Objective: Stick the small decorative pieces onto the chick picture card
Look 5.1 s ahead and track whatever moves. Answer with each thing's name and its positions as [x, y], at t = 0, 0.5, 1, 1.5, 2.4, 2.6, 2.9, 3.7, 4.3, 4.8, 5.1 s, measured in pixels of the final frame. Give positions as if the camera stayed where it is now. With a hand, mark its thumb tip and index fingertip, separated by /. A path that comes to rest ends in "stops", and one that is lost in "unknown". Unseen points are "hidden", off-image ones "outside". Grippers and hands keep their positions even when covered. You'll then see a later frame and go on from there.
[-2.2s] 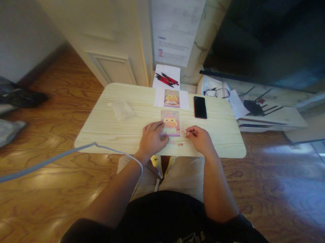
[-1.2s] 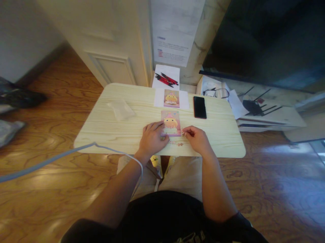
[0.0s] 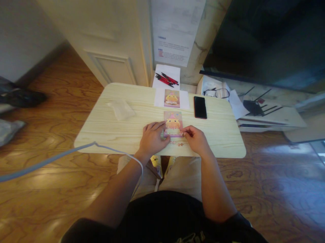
small pale pink decorative piece: [183, 133] [183, 132] [172, 131] [170, 131] [170, 131] [171, 130] [170, 132] stops
right hand: [185, 133]/[182, 132] [182, 134]/[182, 129] [174, 132]/[172, 129] [173, 131]/[169, 130] [172, 131]/[168, 132] [174, 131]/[169, 130] [173, 133]/[170, 132] [174, 133]/[171, 132] [174, 131]/[168, 130] [175, 130]/[169, 129] [173, 135]/[171, 132]

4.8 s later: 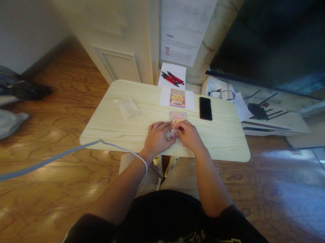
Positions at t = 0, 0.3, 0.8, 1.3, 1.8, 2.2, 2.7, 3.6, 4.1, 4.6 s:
small pale pink decorative piece: [176, 131] [176, 133] [186, 129] [178, 130] [183, 128] [189, 138] hidden hidden hidden hidden
small pink and white decorative piece: hidden hidden [178, 143] [178, 143] [178, 143] [178, 143] [177, 142] [181, 132] [182, 132] [177, 133]
right hand: [180, 131]/[175, 129] [178, 135]/[176, 132] [187, 130]/[186, 129] [179, 131]/[179, 130] [181, 129]/[181, 128] [189, 139]/[189, 138] [178, 143]/[177, 141] [180, 133]/[180, 131] [180, 133]/[179, 128] [178, 132]/[173, 130]

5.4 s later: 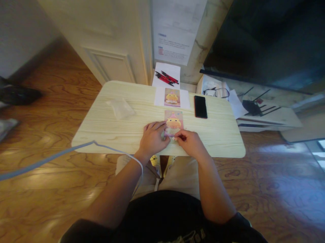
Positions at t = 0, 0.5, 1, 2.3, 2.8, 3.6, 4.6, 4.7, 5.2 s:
right hand: [178, 138]/[175, 137] [197, 133]/[194, 131] [198, 134]/[194, 132] [195, 135]/[193, 133] [189, 136]/[190, 133] [187, 137]/[188, 135] [190, 133]/[188, 132] stops

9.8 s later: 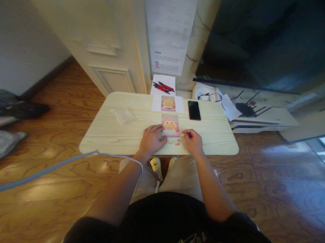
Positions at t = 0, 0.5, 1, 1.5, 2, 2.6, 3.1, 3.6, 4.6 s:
left hand: [165, 136]/[165, 129] [163, 138]/[166, 132] [166, 140]/[167, 134] [167, 143]/[167, 142] [168, 142]/[169, 138] [168, 139]/[168, 138] [168, 140]/[169, 140] [167, 140]/[169, 140] [165, 140]/[168, 139]
right hand: [186, 134]/[183, 133] [184, 135]/[182, 133] [182, 136]/[180, 135] [180, 138]/[177, 136] [184, 139]/[179, 136] [183, 139]/[178, 136] [178, 141]/[173, 136] [178, 142]/[173, 136] [185, 140]/[179, 135]

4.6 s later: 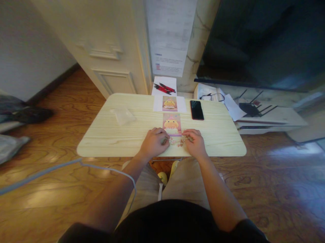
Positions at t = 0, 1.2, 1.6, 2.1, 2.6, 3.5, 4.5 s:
left hand: [167, 141]/[170, 139] [173, 155]/[178, 148] [173, 154]/[177, 145] [173, 154]/[177, 146] [172, 154]/[177, 146] [173, 154]/[178, 146] [170, 146]/[173, 144]
right hand: [188, 140]/[182, 135] [185, 142]/[184, 141] [187, 142]/[182, 140] [184, 144]/[182, 141] [183, 144]/[181, 142] [183, 143]/[180, 142] [182, 146]/[181, 142]

